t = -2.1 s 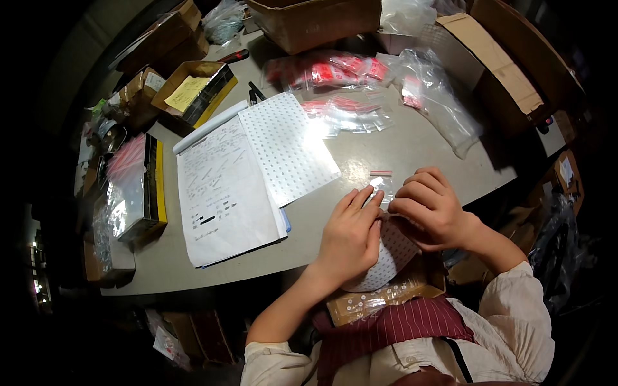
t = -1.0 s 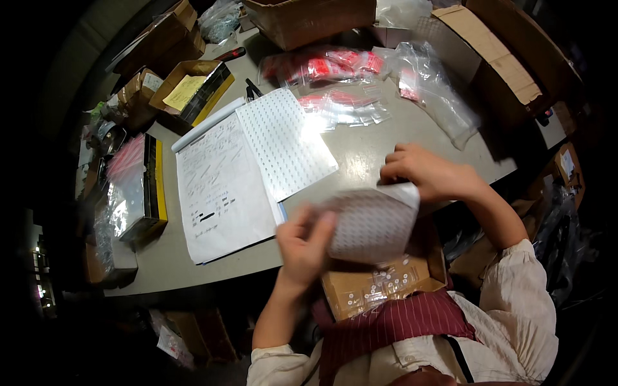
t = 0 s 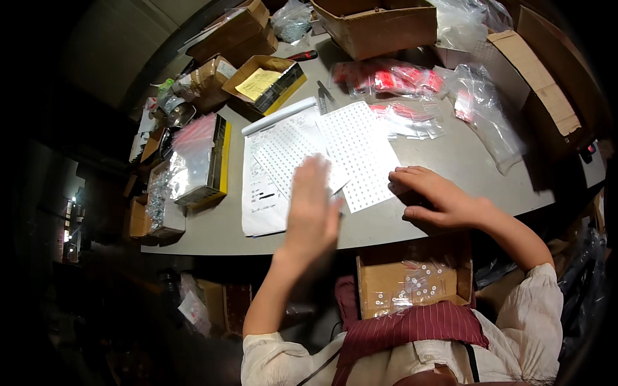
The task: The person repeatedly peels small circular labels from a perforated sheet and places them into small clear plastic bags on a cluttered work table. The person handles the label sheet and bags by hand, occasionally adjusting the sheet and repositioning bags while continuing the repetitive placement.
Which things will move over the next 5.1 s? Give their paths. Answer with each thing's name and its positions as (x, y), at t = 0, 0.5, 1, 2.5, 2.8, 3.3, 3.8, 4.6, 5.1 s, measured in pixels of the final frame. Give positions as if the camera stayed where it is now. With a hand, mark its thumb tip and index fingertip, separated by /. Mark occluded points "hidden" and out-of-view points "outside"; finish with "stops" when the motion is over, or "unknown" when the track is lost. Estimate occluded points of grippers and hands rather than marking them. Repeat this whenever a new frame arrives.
white label sheet with pale round stickers: (359, 154) (375, 181) (400, 215) (423, 220) (412, 222) stops
left hand: (335, 199)/(324, 164) (378, 246)/(384, 223) (358, 222)/(375, 198) (408, 185)/(405, 181) (406, 173)/(403, 176) (417, 168)/(413, 171) (414, 167)/(411, 170) (417, 171)/(414, 173) (417, 170)/(416, 170)
right hand: (410, 209)/(398, 174) (423, 240)/(414, 205) (443, 209)/(440, 189) (434, 181)/(430, 175) (432, 176)/(432, 165) (443, 178)/(439, 162) (446, 158)/(442, 148) (431, 126)/(435, 120) (441, 134)/(445, 122)

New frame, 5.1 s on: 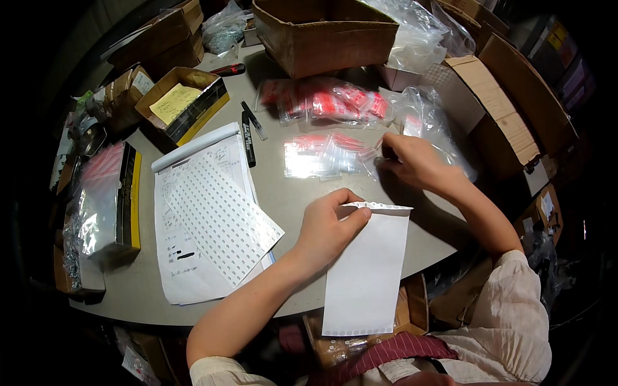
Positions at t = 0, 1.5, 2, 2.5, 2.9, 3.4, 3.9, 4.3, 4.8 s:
white label sheet with pale round stickers: (365, 270) (368, 272) (371, 273) (377, 272) (384, 276) (383, 272) stops
small clear zip bag: (370, 166) (385, 176) (385, 176) (385, 176) (385, 176) (379, 178) hidden hidden hidden
small clear zip bag: hidden hidden hidden hidden hidden hidden (354, 160) (370, 154) (375, 155)
right hand: (385, 165)/(390, 151) (398, 164)/(387, 147) (386, 208)/(383, 196) (382, 215)/(379, 199) (386, 229)/(380, 216) (385, 184)/(385, 174) (361, 165)/(363, 153) (374, 155)/(375, 138) (362, 149)/(360, 131)

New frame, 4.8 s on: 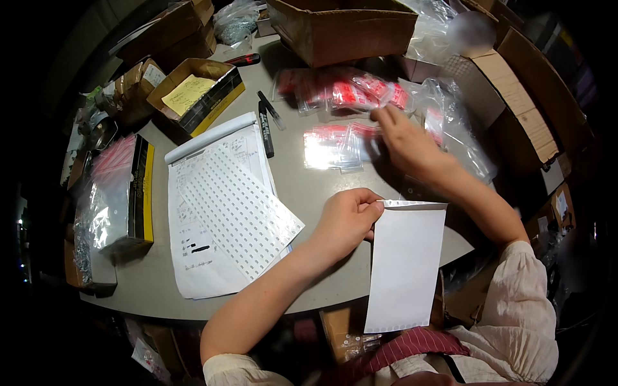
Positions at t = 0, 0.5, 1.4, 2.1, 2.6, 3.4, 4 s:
white label sheet with pale round stickers: (405, 266) (399, 266) (409, 273) (409, 269) (408, 270) (410, 279) (409, 280)
right hand: (382, 141)/(380, 122) (398, 205)/(393, 190) (396, 229)/(397, 216) (402, 148)/(396, 138) (361, 144)/(361, 125) (389, 200)/(391, 141) (405, 227)/(400, 210)

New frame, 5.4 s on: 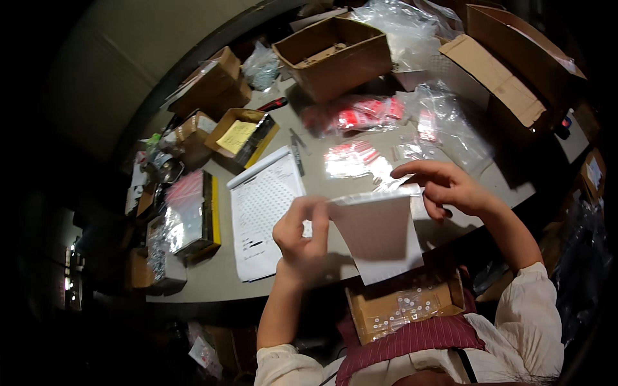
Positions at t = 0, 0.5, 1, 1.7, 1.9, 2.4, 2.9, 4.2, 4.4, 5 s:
white label sheet with dark printed stickers: (272, 205) (288, 232) (334, 279) (336, 294) (397, 303) (419, 288) (420, 285) (395, 268) (392, 266) (391, 260)
white label sheet with pale round stickers: (379, 234) (294, 156) (308, 172) stops
left hand: (320, 206)/(322, 203) (317, 271)/(288, 244) (363, 324)/(359, 316) (316, 294)/(320, 270) (369, 287)/(386, 271) (389, 269)/(395, 249) (404, 260)/(403, 244) (383, 234)/(380, 239) (379, 228)/(377, 234) (377, 221)/(375, 218)
right hand: (419, 194)/(399, 187) (342, 181)/(303, 168) (339, 268)/(325, 235) (385, 265)/(366, 240) (403, 269)/(386, 240) (423, 269)/(412, 251) (419, 261)/(412, 264) (400, 241)/(394, 229) (399, 240)/(391, 229) (398, 178)/(400, 175)

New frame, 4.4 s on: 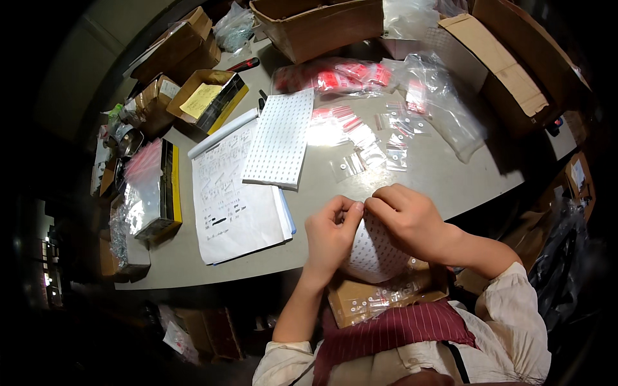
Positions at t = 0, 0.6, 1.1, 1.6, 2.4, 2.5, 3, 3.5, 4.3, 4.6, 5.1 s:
white label sheet with dark printed stickers: (375, 249) (377, 242) (393, 244) (391, 244) (391, 250) (391, 250) (390, 253) (390, 289) (360, 231) (370, 230) (385, 225)
small clear zip bag: (346, 167) (347, 176) (348, 183) (344, 184) (354, 178) (353, 178) (358, 180) (377, 222) hidden hidden hidden
small clear zip bag: (372, 155) (372, 155) (372, 155) (372, 155) (372, 155) (372, 155) (372, 155) (392, 232) hidden hidden hidden
small clear zip bag: hidden hidden hidden hidden (402, 142) (403, 141) (393, 176) (407, 234) hidden hidden hidden
left hand: (359, 204)/(356, 211) (357, 196)/(354, 193) (371, 214)/(365, 206) (369, 218)/(362, 209) (365, 217)/(356, 193) (365, 218)/(357, 193) (367, 219)/(357, 191) (367, 262)/(375, 244) (315, 224)/(318, 221) (351, 203)/(354, 192) (388, 177)/(386, 172)
right hand: (382, 219)/(373, 207) (381, 150)/(383, 146) (364, 174)/(368, 165) (367, 172)/(370, 155) (407, 145)/(401, 128) (411, 144)/(408, 123) (426, 185)/(405, 174) (419, 223)/(391, 221) (385, 227)/(379, 190) (392, 209)/(386, 208) (408, 184)/(409, 167)

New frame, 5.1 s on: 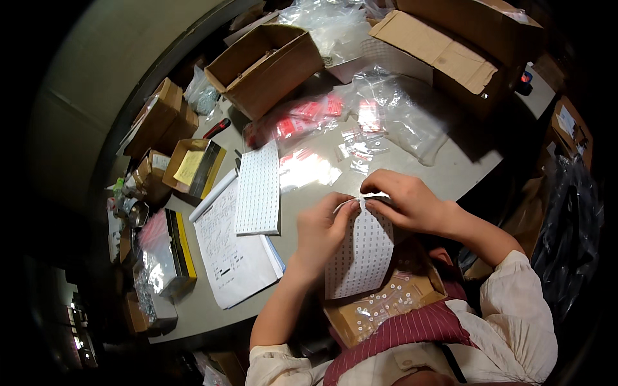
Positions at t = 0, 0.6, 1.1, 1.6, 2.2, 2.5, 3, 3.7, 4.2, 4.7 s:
white label sheet with dark printed stickers: (360, 249) (358, 255) (360, 253) (369, 247) (368, 248) (367, 261) (371, 293) (367, 297) (366, 299) (362, 297)
small clear zip bag: hidden hidden (368, 147) (382, 142) (390, 147) (387, 184) (401, 229) (403, 230) (402, 228) hidden
left hand: (352, 205)/(351, 200) (356, 202)/(356, 201) (352, 203)/(356, 204) (354, 200)/(358, 202) (357, 201)/(360, 202) (368, 227)/(376, 215) (378, 261)/(386, 255) (377, 265)/(388, 253) (383, 263)/(390, 249) (370, 264)/(385, 256)
right hand: (371, 206)/(369, 191) (368, 207)/(365, 195) (373, 219)/(358, 207) (388, 137)/(391, 135) (400, 149)/(403, 138) (403, 185)/(401, 170) (425, 238)/(416, 220) (428, 248)/(420, 238) (422, 234)/(426, 223) (394, 189)/(397, 181)

